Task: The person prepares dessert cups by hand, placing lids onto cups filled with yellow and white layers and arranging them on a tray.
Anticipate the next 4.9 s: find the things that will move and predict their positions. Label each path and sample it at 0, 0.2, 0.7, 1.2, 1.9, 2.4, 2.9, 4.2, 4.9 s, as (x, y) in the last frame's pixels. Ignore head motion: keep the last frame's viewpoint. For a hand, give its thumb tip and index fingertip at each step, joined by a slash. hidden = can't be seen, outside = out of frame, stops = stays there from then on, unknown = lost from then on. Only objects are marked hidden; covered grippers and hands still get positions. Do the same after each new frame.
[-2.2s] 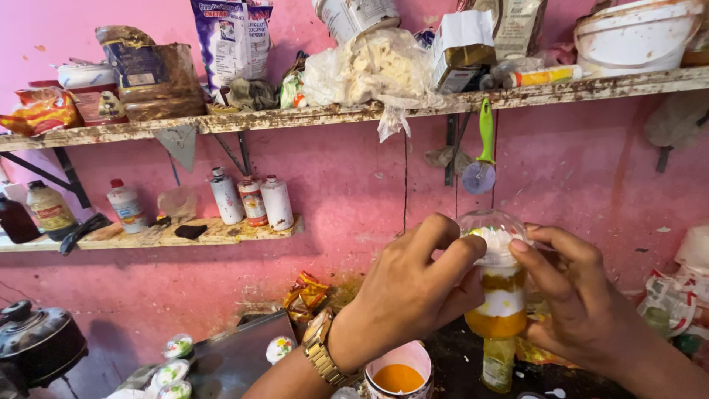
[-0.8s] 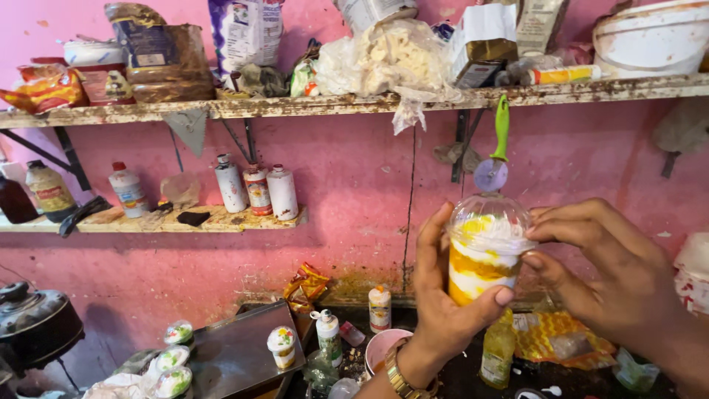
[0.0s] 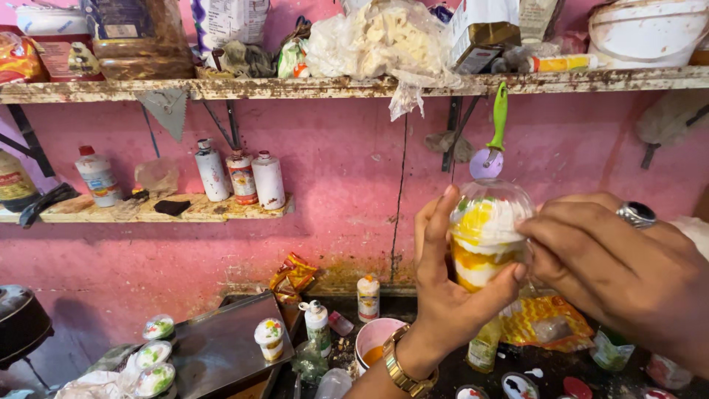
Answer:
yellow and white layered dessert cup with clear dome lid: (489, 237) (490, 236) (481, 235) (506, 258) (528, 281) (589, 325) (622, 330) (612, 317) outside
left hand: (518, 271)/(449, 189) (518, 267)/(452, 199) (515, 269)/(435, 199) (538, 300)/(469, 227) (562, 314)/(501, 241) (589, 299)/(572, 264) (624, 289)/(620, 250) (642, 316)/(631, 266) outside
right hand: (532, 254)/(534, 221) (526, 248)/(533, 220) (514, 265)/(508, 216) (551, 282)/(571, 248) (523, 363)/(574, 277) (591, 362)/(622, 307) (631, 357)/(639, 309) (625, 348)/(631, 300) outside

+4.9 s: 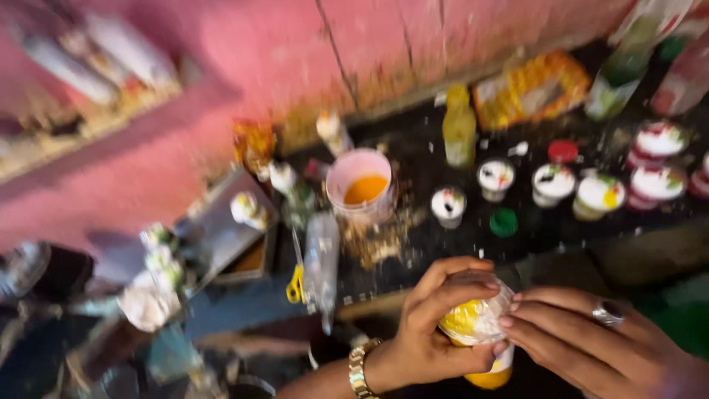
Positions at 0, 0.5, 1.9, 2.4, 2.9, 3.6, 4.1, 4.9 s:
yellow and white layered dessert cup with clear dome lid: (481, 326) (474, 373) (470, 354) (466, 354) (455, 347) (437, 289) (424, 239) (446, 165)
left hand: (507, 350)/(492, 288) outside/(466, 333) outside/(442, 299) outside/(440, 298) (474, 382)/(425, 294) (462, 333)/(384, 258) (430, 278)/(384, 204) (436, 158)/(440, 67)
right hand: (529, 357)/(509, 325) outside (517, 364)/(508, 343) (509, 367)/(501, 358) (478, 348)/(474, 332) (481, 337)/(474, 252) (469, 254)/(466, 196) (482, 125)/(417, 108)

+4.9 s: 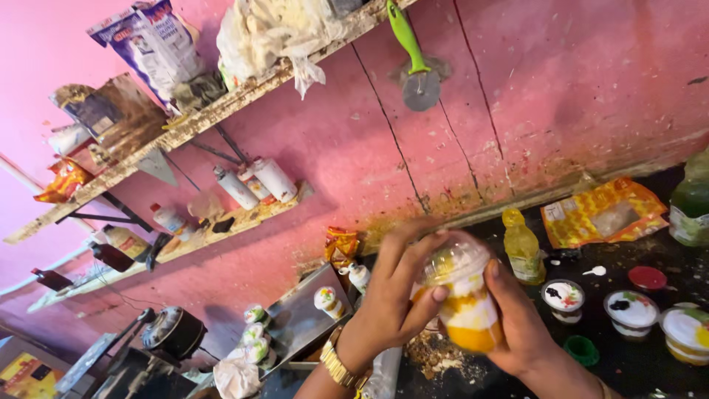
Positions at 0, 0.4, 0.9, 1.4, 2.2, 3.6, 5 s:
yellow and white layered dessert cup with clear dome lid: (462, 290) (473, 256) (468, 250) (467, 260) (399, 304) (423, 233) (434, 242)
left hand: (444, 286)/(441, 233) (444, 265)/(441, 249) (435, 264)/(421, 242) (431, 287)/(437, 241) (438, 358)/(371, 302) (413, 256)/(412, 217) (442, 286)/(418, 243)
right hand: (497, 262)/(452, 242) (509, 239)/(475, 196) (486, 246)/(495, 197) (468, 282)/(484, 200) (428, 322)/(421, 271) (440, 248)/(450, 205) (467, 265)/(475, 212)

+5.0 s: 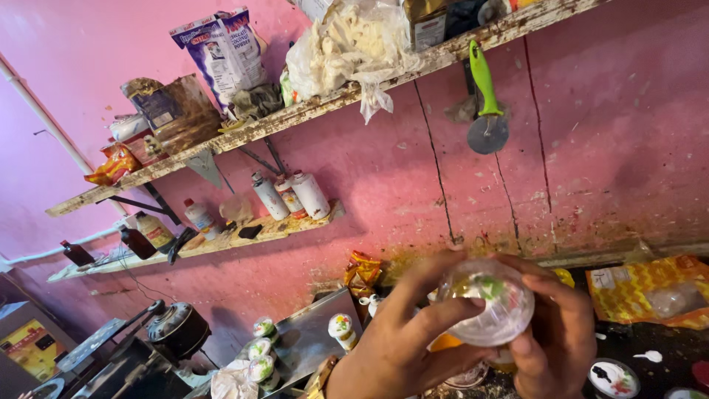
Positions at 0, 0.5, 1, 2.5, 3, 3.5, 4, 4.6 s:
yellow and white layered dessert cup with clear dome lid: (487, 306) (495, 283) (485, 276) (463, 265) (472, 285) (449, 286) (454, 293) (445, 375)
left hand: (491, 357)/(474, 308) (466, 287)/(462, 268) (450, 273)/(446, 264) (459, 283)/(453, 268) (436, 280)/(433, 277) (488, 350)/(409, 255) (480, 341)/(381, 264) outside/(416, 339)
right hand: (521, 338)/(534, 280) (528, 280)/(533, 243) (503, 273)/(516, 237) (482, 265)/(485, 240) (503, 265)/(500, 240) (485, 286)/(489, 249) (494, 288)/(495, 262) outside/(471, 345)

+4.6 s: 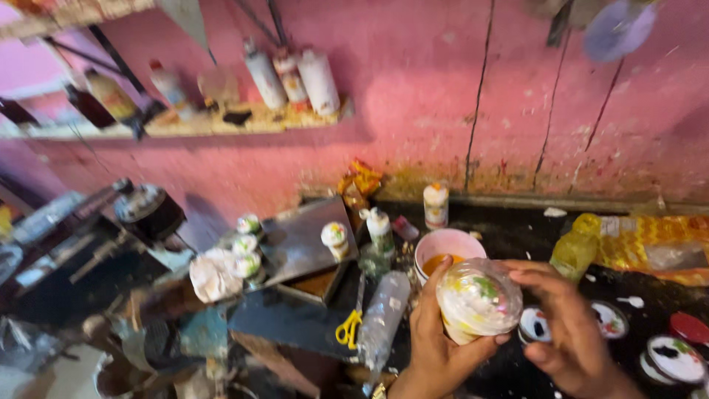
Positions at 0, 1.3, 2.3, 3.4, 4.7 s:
yellow and white layered dessert cup with clear dome lid: (477, 301) (405, 267) (384, 238) (479, 260) (472, 222)
left hand: (503, 332)/(447, 258) (429, 297)/(386, 237) (426, 276)/(361, 206) (436, 275)/(435, 257) (470, 251)/(471, 232)
right hand: (520, 338)/(519, 276) (441, 287)/(422, 259) (428, 258)/(419, 237) (533, 250)/(495, 203) (481, 240)/(504, 184)

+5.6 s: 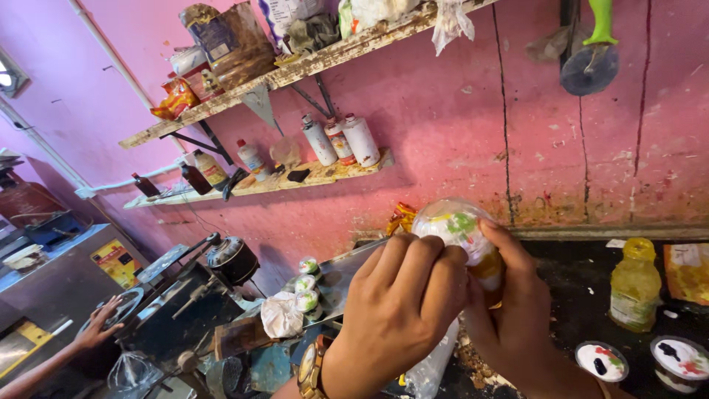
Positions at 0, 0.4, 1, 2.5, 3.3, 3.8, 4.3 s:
yellow and white layered dessert cup with clear dome lid: (461, 246) (457, 243) (459, 233) (452, 282) (462, 286) (451, 309) (442, 292)
left hand: (457, 282)/(455, 247) (452, 271)/(450, 245) (438, 264)/(446, 238) (446, 280)/(456, 255) (447, 279)/(462, 251) (445, 293)/(454, 277) (402, 300)/(417, 236)
right hand: (469, 278)/(492, 229) (464, 275)/(492, 227) (467, 269)/(494, 222) (460, 297)/(479, 251) (451, 312)/(463, 256) (486, 290)/(450, 281) (484, 291)/(442, 273)

